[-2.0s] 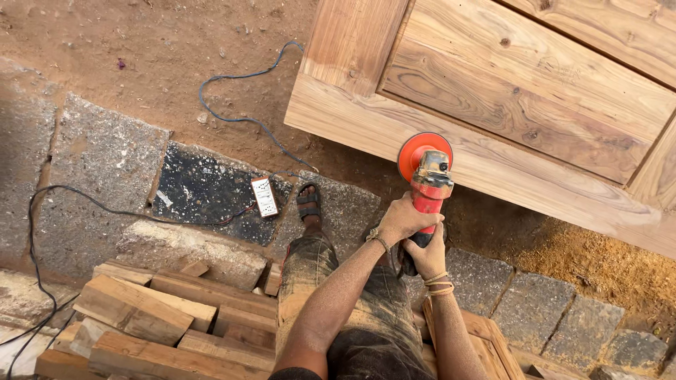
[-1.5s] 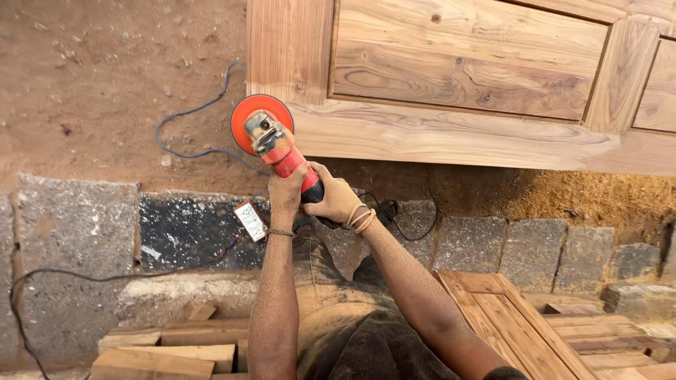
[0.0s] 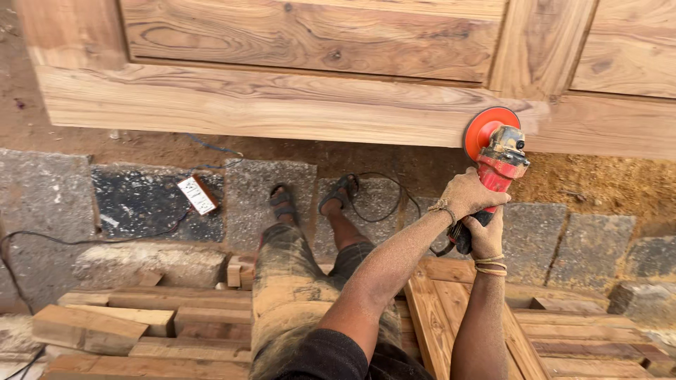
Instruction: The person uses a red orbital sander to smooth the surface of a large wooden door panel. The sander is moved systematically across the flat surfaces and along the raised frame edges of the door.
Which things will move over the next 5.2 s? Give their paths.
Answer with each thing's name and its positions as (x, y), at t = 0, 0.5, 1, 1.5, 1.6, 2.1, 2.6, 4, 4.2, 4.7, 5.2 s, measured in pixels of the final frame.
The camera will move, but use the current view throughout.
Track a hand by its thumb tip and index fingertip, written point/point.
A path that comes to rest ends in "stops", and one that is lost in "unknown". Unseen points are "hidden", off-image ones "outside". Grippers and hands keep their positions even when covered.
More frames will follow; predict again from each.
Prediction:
red orbital sander: (499, 164) (310, 119) (149, 134) (328, 151) (376, 156) (539, 181) (408, 180) (446, 136) (395, 139) (446, 131) (523, 134)
left hand: (505, 200)/(473, 182) (330, 150)/(312, 137) (186, 149)/(183, 143) (356, 182)/(340, 169) (401, 184)/(382, 171) (556, 216)/(519, 196) (430, 214)/(396, 195) (475, 163)/(443, 155) (426, 162)/(402, 152) (474, 154)/(446, 139) (548, 161)/(516, 143)
right hand: (462, 216)/(481, 193) (307, 187)/(327, 154) (182, 192)/(189, 146) (344, 221)/(358, 178) (386, 223)/(401, 183) (515, 237)/(530, 213) (397, 244)/(412, 209) (461, 199)/(469, 153) (425, 201)/(424, 154) (471, 196)/(478, 143) (536, 197)/(548, 150)

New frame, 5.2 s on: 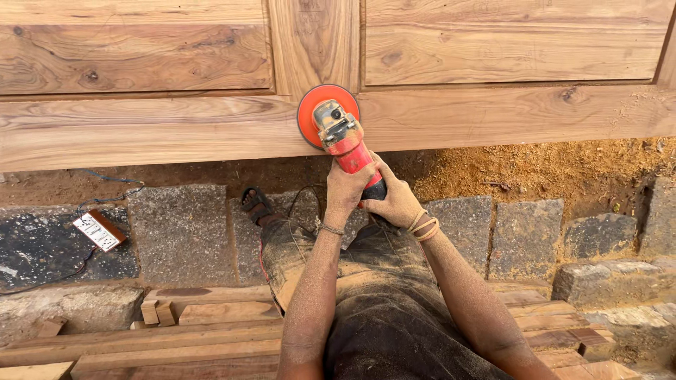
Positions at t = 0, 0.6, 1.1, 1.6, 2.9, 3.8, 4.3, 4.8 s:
red orbital sander: (342, 138) (403, 138) (468, 144) (470, 144) (344, 135) (491, 143) (359, 133) (293, 133)
left hand: (376, 164)/(355, 149) (435, 169)/(409, 153) (491, 182)/(467, 165) (485, 182)/(452, 166) (376, 162)/(356, 148) (512, 180)/(482, 161) (385, 168)/(366, 157) (324, 156)/(309, 146)
right hand: (359, 203)/(371, 152) (413, 204)/(429, 156) (459, 208)/(472, 178) (453, 205)/(467, 177) (362, 200)/(374, 148) (477, 203)/(491, 181) (365, 201)/(378, 163) (316, 194)/(326, 154)

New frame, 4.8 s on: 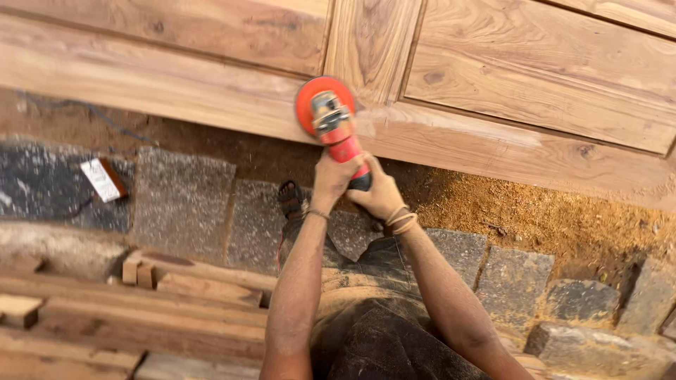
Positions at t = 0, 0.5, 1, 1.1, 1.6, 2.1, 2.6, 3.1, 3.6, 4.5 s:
red orbital sander: (335, 129) (457, 154) (338, 127) (291, 121) (251, 141) (375, 143) (466, 153) (562, 165) (584, 173) (276, 145)
left hand: (362, 156)/(347, 144) (475, 189)/(448, 171) (355, 165)/(340, 151) (313, 157)/(302, 147) (283, 166)/(271, 158) (402, 173)/(384, 162) (490, 187)/(464, 170) (577, 203)/(552, 188) (593, 214)/(569, 196) (302, 166)/(293, 156)
right hand: (349, 192)/(363, 154) (442, 213)/(456, 190) (331, 194)/(349, 170) (295, 191)/(312, 156) (271, 202)/(283, 160) (388, 206)/(401, 169) (466, 215)/(482, 182) (539, 220)/(554, 202) (552, 221)/(566, 206) (296, 200)/(307, 162)

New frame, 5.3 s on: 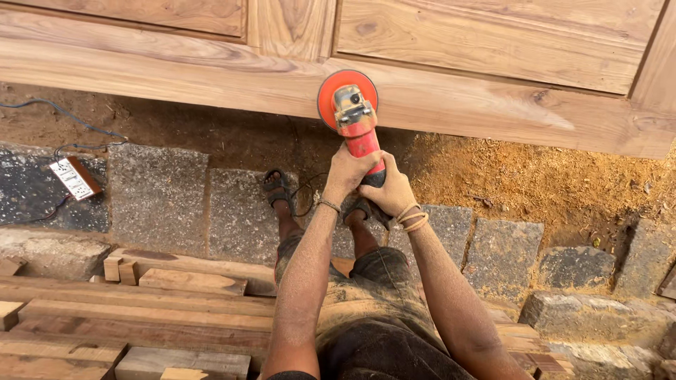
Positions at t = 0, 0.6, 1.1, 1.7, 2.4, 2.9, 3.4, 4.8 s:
red orbital sander: (356, 122) (478, 139) (563, 174) (345, 111) (196, 92) (297, 111) (418, 123) (236, 103)
left hand: (379, 153)/(362, 141) (498, 176)/(471, 156) (568, 205)/(544, 191) (364, 149)/(347, 141) (226, 120)/(223, 112) (319, 145)/(308, 133) (434, 163)/(419, 149) (266, 136)/(258, 127)
right hand: (361, 187)/(379, 153) (465, 203)/(488, 174) (531, 216)/(544, 200) (335, 180)/(355, 153) (212, 158)/(230, 119) (299, 178)/(321, 146) (402, 188)/(425, 166) (252, 171)/(271, 132)

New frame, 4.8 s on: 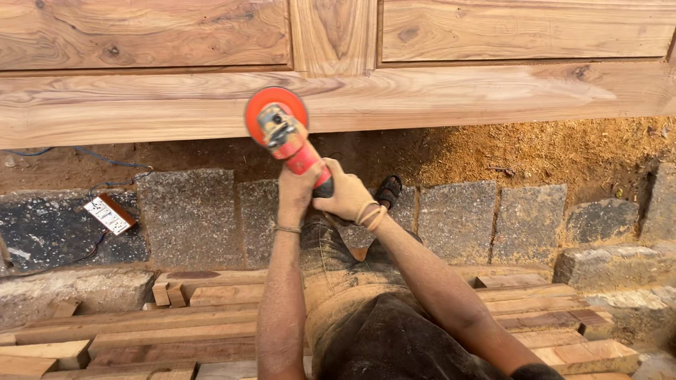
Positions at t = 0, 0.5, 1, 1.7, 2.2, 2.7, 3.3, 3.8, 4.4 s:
red orbital sander: (287, 139) (399, 148) (456, 149) (609, 168) (519, 159) (401, 158) (233, 165) (350, 162) (431, 155)
left hand: (319, 165)/(306, 156) (430, 179)/(406, 166) (485, 183)/(457, 168) (620, 204)/(587, 193) (539, 194)/(511, 181) (422, 192)/(394, 181) (263, 182)/(253, 174) (381, 188)/(363, 176) (462, 186)/(434, 171)
right hand: (314, 201)/(323, 160) (411, 213)/(425, 178) (462, 213)/(477, 181) (585, 217)/(598, 198) (502, 215)/(513, 194) (396, 218)/(408, 194) (265, 221)/(271, 180) (372, 221)/(380, 185) (444, 216)/(457, 184)

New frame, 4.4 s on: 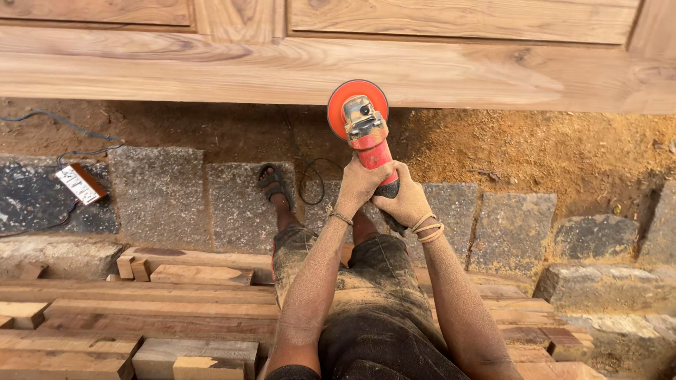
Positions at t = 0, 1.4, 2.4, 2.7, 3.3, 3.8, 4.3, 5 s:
red orbital sander: (365, 132) (522, 161) (226, 101) (334, 115) (504, 121) (607, 122) outside (401, 103)
left hand: (392, 165)/(372, 151) (531, 202)/(503, 188) (259, 124)/(252, 118) (362, 142)/(348, 137) (539, 152)/(504, 144) (642, 159)/(601, 148) outside/(673, 176) (425, 139)/(406, 134)
right hand: (374, 197)/(392, 165) (494, 213)/(506, 198) (257, 165)/(269, 123) (360, 179)/(370, 138) (513, 187)/(525, 151) (599, 186)/(615, 164) (667, 199)/(675, 180) (407, 170)/(417, 140)

